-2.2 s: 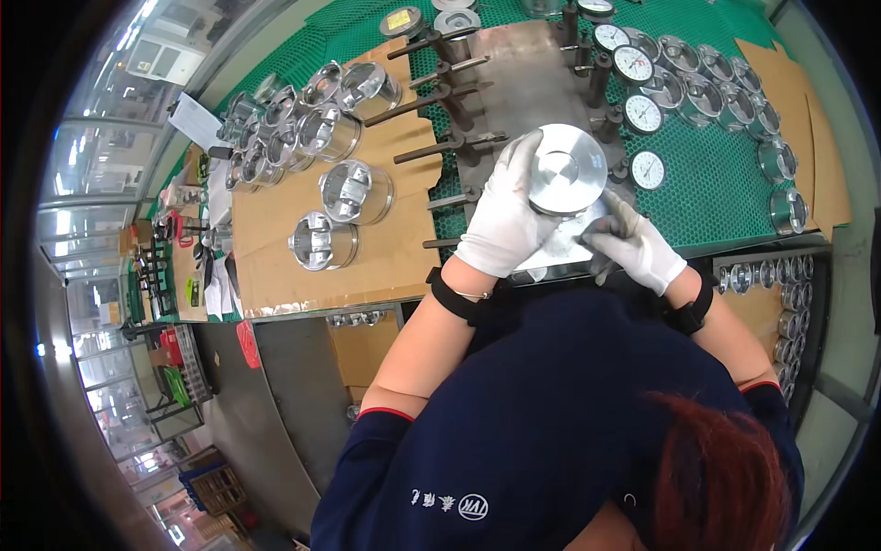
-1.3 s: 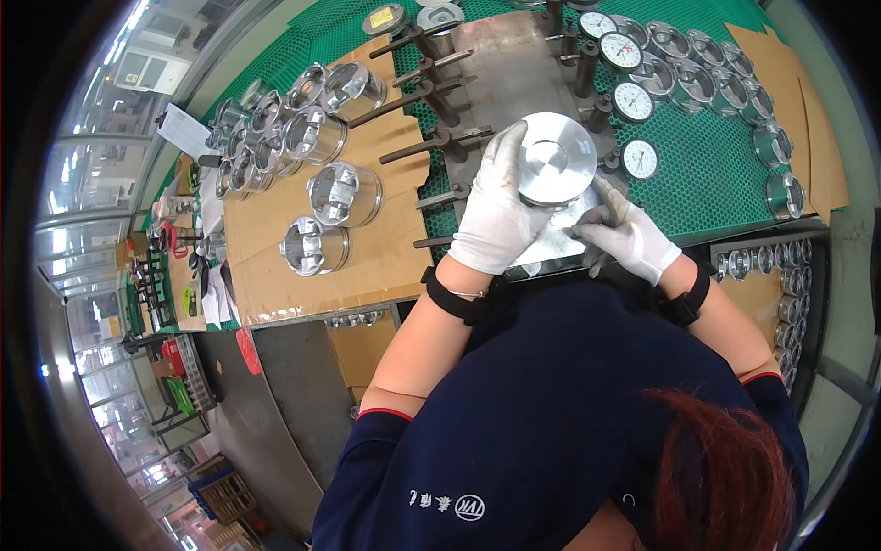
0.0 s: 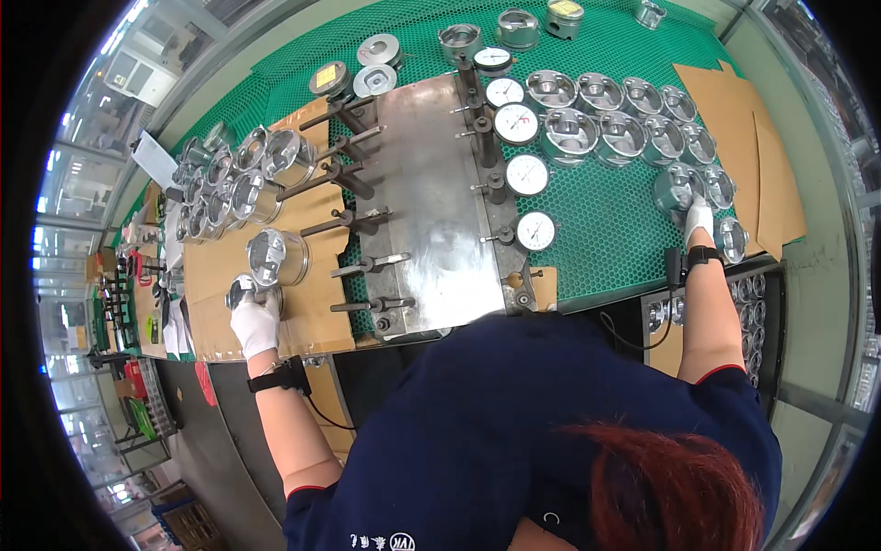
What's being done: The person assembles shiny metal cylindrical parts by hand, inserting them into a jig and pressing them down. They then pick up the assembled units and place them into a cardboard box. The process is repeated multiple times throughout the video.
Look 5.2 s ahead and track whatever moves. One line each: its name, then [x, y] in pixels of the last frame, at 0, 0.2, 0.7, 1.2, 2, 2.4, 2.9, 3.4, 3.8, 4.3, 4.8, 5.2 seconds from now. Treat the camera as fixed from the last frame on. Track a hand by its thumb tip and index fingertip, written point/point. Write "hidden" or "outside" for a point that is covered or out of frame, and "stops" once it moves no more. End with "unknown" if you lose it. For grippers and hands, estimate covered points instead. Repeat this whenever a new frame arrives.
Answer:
shiny metal piston: [252, 295] [254, 306] [345, 308] [417, 276] [442, 244] [441, 243] [436, 245] [440, 250] [440, 246] [441, 244] [439, 244] [454, 290]
left hand: [270, 293]/[255, 295] [277, 298]/[262, 304] [312, 296]/[346, 285] [433, 311]/[412, 239] [451, 277]/[416, 211] [452, 278]/[414, 209] [427, 288]/[413, 213] [453, 288]/[415, 217] [452, 281]/[413, 214] [449, 279]/[412, 214] [450, 279]/[409, 212] [435, 275]/[439, 253]
right hand: [689, 188]/[683, 191] [692, 195]/[701, 198] [473, 328]/[452, 234] [441, 301]/[427, 226] [478, 306]/[497, 249] [474, 306]/[497, 251] [477, 305]/[494, 254] [482, 308]/[494, 253] [480, 308]/[495, 250] [480, 307]/[495, 252] [475, 307]/[495, 252] [481, 324]/[507, 215]

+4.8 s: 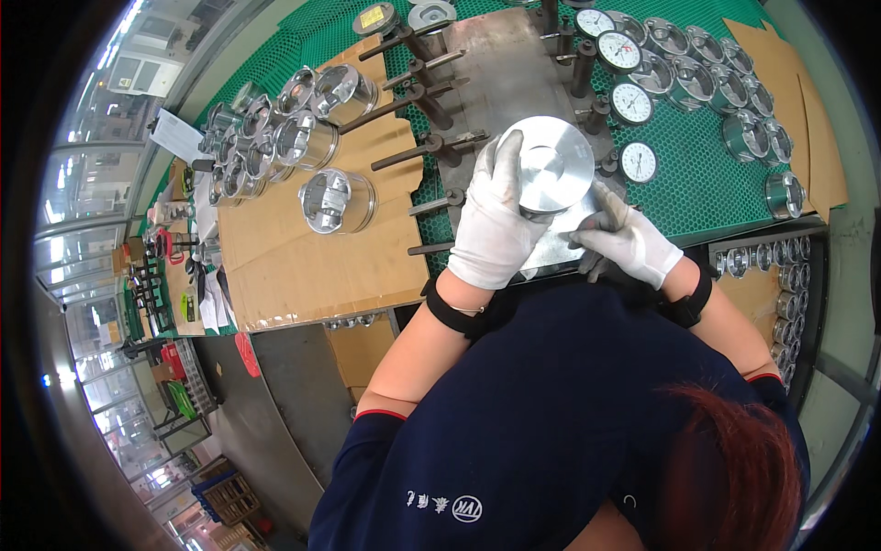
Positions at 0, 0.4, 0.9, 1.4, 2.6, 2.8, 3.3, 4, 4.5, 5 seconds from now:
shiny metal piston: [552, 165] [581, 210] [728, 142] [705, 129] [718, 125] stops
shiny metal piston: [337, 201] [337, 201] [336, 196] [338, 233] [552, 193] [550, 169] [550, 163] [718, 161] [689, 140] [678, 120]
left hand: [551, 209]/[518, 129] [553, 197]/[546, 177] [353, 197]/[331, 186] [359, 219]/[335, 210] [553, 227]/[528, 155] [560, 213]/[529, 132] [555, 204]/[525, 127] [481, 137]/[472, 86] [349, 89]/[306, 72] [340, 98]/[305, 95]
right hand: [578, 240]/[587, 184] [596, 255]/[624, 138] [743, 146]/[730, 142] [719, 141]/[737, 140] [588, 246]/[589, 185] [583, 244]/[586, 187] [580, 242]/[587, 183] [739, 197]/[728, 171] [705, 155]/[693, 156] [691, 133]/[680, 136]

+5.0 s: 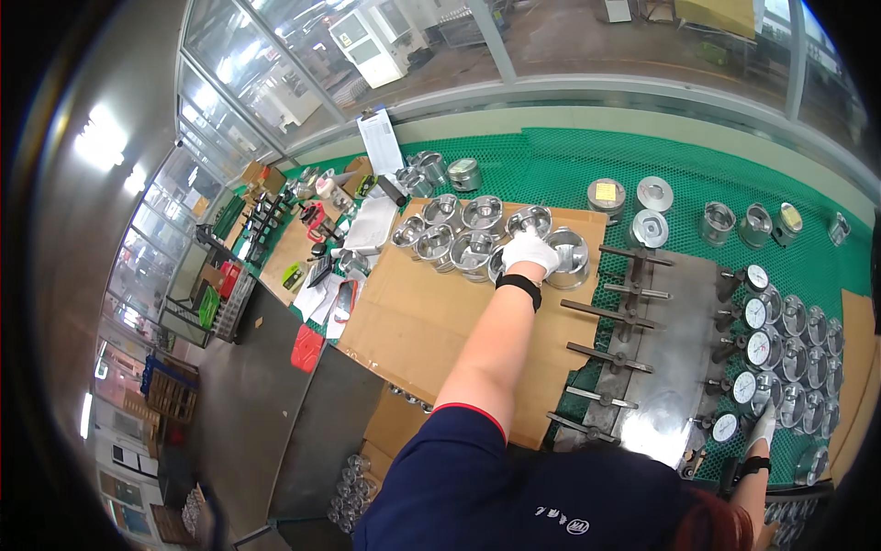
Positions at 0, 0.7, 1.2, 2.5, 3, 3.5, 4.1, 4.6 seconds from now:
shiny metal piston: [564, 258] [544, 301] [494, 397] [669, 430] [677, 413] [676, 412] [792, 466] [792, 457]
shiny metal piston: [504, 267] [486, 291] [448, 353] [474, 362] [474, 362] [474, 362] [479, 355] [458, 352]
shiny metal piston: [530, 225] [522, 255] [501, 333] stops
left hand: [553, 252]/[525, 225] [542, 286]/[521, 261] [491, 370]/[495, 331] [646, 447]/[665, 395] [656, 435]/[674, 377] [657, 436]/[667, 381] [501, 355]/[486, 318] [476, 348]/[459, 344]
right hand: [771, 397]/[762, 396] [781, 430]/[781, 424] [805, 392]/[808, 375] [668, 461]/[704, 412] [661, 463]/[683, 422] [658, 468]/[684, 423] [799, 474]/[792, 467] [804, 463]/[804, 465]

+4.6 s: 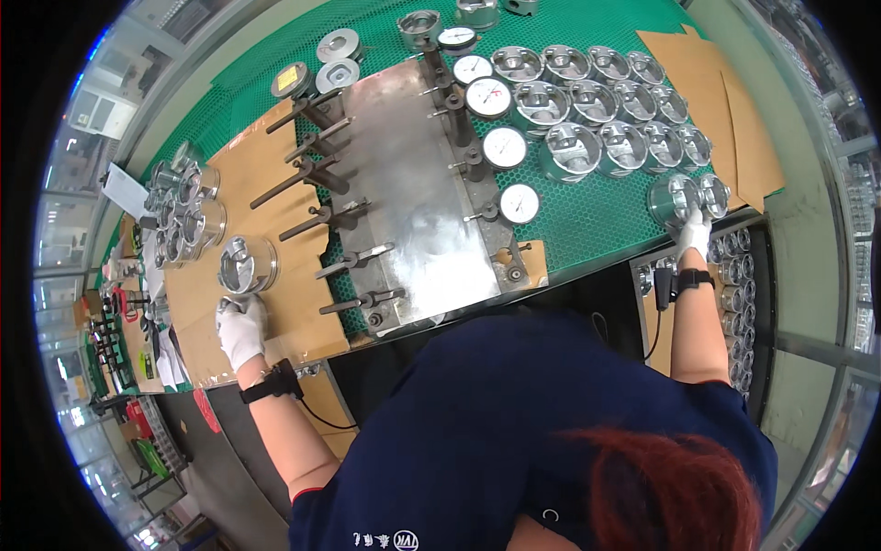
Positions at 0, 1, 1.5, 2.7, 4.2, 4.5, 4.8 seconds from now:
shiny metal piston: [240, 314] [405, 274] [429, 234] [637, 211] [611, 214] stops
shiny metal piston: [248, 264] [248, 264] [248, 264] [245, 265] [431, 252] [444, 231] [439, 220]
left hand: [253, 298]/[243, 306] [428, 306]/[403, 229] [446, 264]/[403, 200] [267, 260]/[245, 244] [438, 291]/[407, 223] [448, 266]/[408, 200] [447, 259]/[401, 190]
right hand: [694, 201]/[697, 204] [441, 296]/[402, 214] [471, 292]/[479, 232] [665, 217]/[652, 208] [446, 283]/[419, 209] [482, 292]/[481, 235] [477, 290]/[481, 229]

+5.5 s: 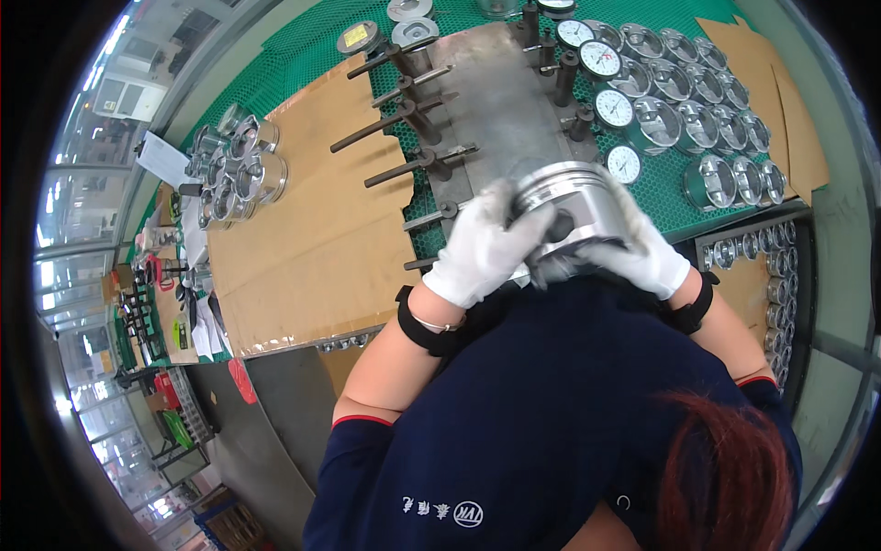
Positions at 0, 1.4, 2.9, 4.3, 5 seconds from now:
bunch of three metal pistons: hidden [327, 413] [345, 339] [371, 368] [284, 406]
bunch of three metal pistons: hidden [356, 490] [364, 445] [379, 448] [382, 501]
left hand: [551, 224]/[539, 195] [439, 483]/[439, 479] [379, 438]/[376, 440] [404, 431]/[398, 432] [407, 492]/[393, 492]
right hand: [587, 246]/[594, 166] [669, 205]/[679, 196] [364, 331]/[359, 343] [376, 370]/[364, 361] [293, 423]/[273, 386]

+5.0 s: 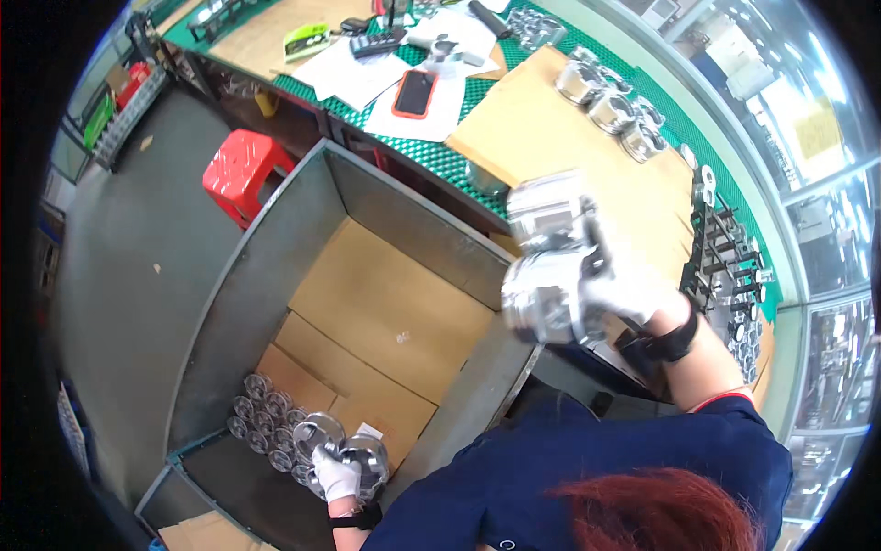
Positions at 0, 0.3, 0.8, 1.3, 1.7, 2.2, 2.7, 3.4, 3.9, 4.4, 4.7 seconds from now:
bunch of three metal pistons: [553, 258] [656, 210] [658, 162] [669, 158] [669, 158] hidden hidden hidden hidden hidden hidden
bunch of three metal pistons: [337, 455] [367, 457] [605, 205] [597, 109] [590, 131] hidden hidden hidden hidden hidden hidden
bunch of three metal pistons: [347, 495] [347, 495] [347, 495] [347, 495] [347, 495] [347, 495] [355, 494] [362, 492] stops
bunch of three metal pistons: [351, 467] [351, 467] [351, 467] [351, 467] [351, 467] [351, 467] [356, 468] [363, 463] [365, 455] [371, 451] [393, 427]
left hand: [349, 458]/[320, 444] [367, 462]/[331, 445] [521, 239]/[523, 204] [560, 118]/[569, 99] [408, 381]/[383, 358] [345, 516]/[340, 517] [358, 491]/[338, 490] [361, 492]/[341, 487] [366, 488]/[348, 487] [364, 487]/[351, 487] [367, 481]/[348, 478]
right hand: [574, 286]/[571, 233] [664, 213]/[661, 186] [662, 164]/[667, 146] [722, 229]/[719, 192] [614, 335]/[588, 307] [375, 445]/[358, 430] [369, 471]/[351, 474] [369, 463]/[352, 468] [372, 459]/[358, 460] [376, 457]/[367, 456] [402, 433]/[384, 427]

